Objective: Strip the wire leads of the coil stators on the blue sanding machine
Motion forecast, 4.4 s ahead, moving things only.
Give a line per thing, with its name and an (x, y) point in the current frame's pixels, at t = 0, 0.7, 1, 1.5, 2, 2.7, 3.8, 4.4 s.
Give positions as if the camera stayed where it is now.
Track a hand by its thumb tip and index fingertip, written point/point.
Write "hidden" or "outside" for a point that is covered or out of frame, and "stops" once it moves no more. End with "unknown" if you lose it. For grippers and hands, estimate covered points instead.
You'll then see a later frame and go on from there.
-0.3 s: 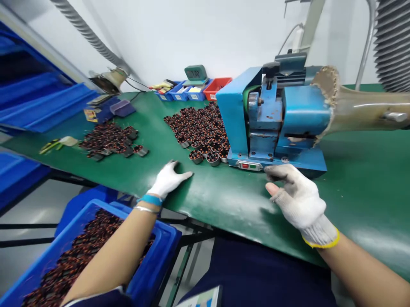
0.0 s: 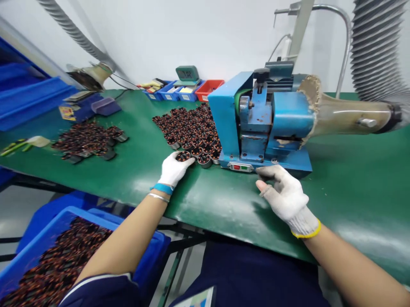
copper-wound ring stator: (206, 161) (298, 162) (309, 156) (300, 154) (285, 163) (286, 166) (282, 149) (277, 147)
right hand: (253, 182)/(253, 174) (252, 165)/(265, 150) (260, 152)/(269, 147) (259, 156)/(268, 143) (257, 172)/(266, 158) (266, 162)/(274, 152) (271, 161)/(272, 148) (267, 156)/(273, 144)

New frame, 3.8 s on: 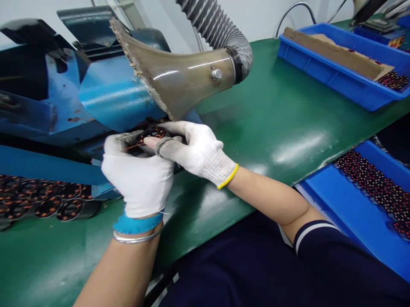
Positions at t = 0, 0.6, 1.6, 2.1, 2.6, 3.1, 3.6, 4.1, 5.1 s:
copper-wound ring stator: (152, 138) (156, 136) (158, 160) (147, 142) (157, 139) (160, 137) (138, 175) outside hidden
copper-wound ring stator: (77, 211) (77, 211) (77, 211) (77, 211) (77, 211) (77, 211) (77, 211) (77, 211) (141, 177)
left hand: (168, 137)/(142, 134) (168, 139)/(146, 137) (174, 162)/(147, 146) (165, 140)/(150, 149) (171, 137)/(156, 141) (172, 137)/(157, 136) (143, 175)/(146, 163) (18, 276)/outside (164, 178)/(141, 165)
right hand: (132, 165)/(139, 143) (131, 159)/(147, 134) (128, 184)/(149, 151) (123, 143)/(149, 138) (124, 134)/(154, 136) (143, 138)/(153, 132) (121, 196)/(137, 173) (125, 192)/(136, 187) (135, 210)/(135, 168)

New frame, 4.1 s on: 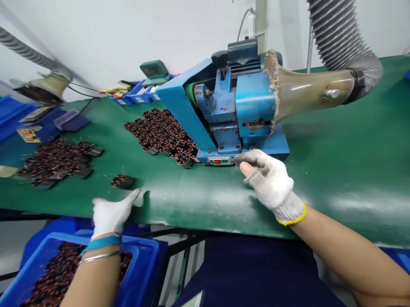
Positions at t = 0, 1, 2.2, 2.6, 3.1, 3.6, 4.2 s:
copper-wound ring stator: (186, 161) (226, 159) (235, 148) (238, 151) (246, 148) (245, 139) (248, 158)
left hand: (150, 184)/(137, 185) (239, 167)/(226, 151) (248, 153)/(225, 141) (249, 155)/(236, 138) (265, 151)/(248, 142) (269, 142)/(250, 130) (260, 157)/(244, 147)
right hand: (229, 166)/(231, 166) (218, 180)/(225, 151) (224, 170)/(234, 140) (229, 159)/(241, 142) (232, 152)/(242, 141) (232, 141)/(242, 129) (251, 132)/(261, 141)

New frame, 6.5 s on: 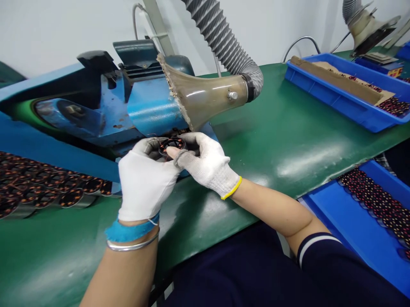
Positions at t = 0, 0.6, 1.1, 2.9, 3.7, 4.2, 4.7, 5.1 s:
copper-wound ring stator: (172, 147) (177, 154) (161, 171) hidden hidden hidden hidden hidden
copper-wound ring stator: (14, 210) (14, 210) (14, 210) hidden (171, 154) (171, 150) (168, 168) (165, 166)
left hand: (183, 151)/(173, 142) (189, 157)/(175, 146) (153, 167)/(161, 160) unknown
right hand: (147, 157)/(174, 142) (154, 168)/(179, 144) (157, 204)/(165, 167) (148, 238)/(144, 197) (153, 177)/(167, 146) (154, 167)/(168, 142) (155, 200)/(160, 176) (174, 137)/(187, 143)

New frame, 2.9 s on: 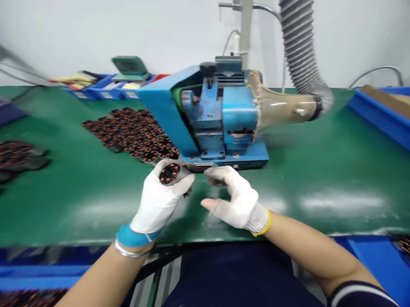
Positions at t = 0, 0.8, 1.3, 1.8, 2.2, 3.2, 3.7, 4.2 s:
copper-wound ring stator: hidden (234, 148) (233, 146) (231, 158) (226, 155) (233, 171) (237, 155) (241, 146)
right hand: (197, 209)/(201, 175) (213, 162)/(226, 141) (216, 155)/(226, 137) (211, 181)/(218, 163) (242, 136)/(245, 143) (240, 146)/(251, 155) (222, 163)/(232, 153) (226, 150)/(229, 141)

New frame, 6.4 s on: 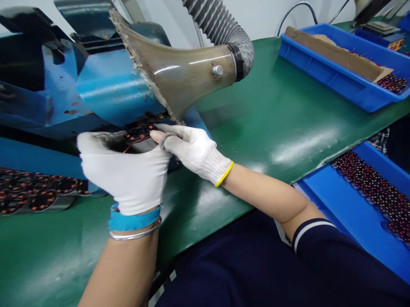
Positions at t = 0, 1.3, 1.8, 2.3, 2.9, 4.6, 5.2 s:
copper-wound ring stator: (142, 137) (140, 157) (141, 139) (147, 143) (128, 171) hidden hidden
copper-wound ring stator: hidden hidden hidden hidden hidden outside (162, 155)
left hand: (159, 135)/(118, 138) (166, 150)/(121, 158) (158, 132)/(122, 143) (163, 136)/(128, 146) (99, 159)/(146, 151) outside (177, 160)/(158, 143)
right hand: (128, 148)/(142, 133) (124, 169)/(145, 145) (118, 140)/(148, 136) unknown

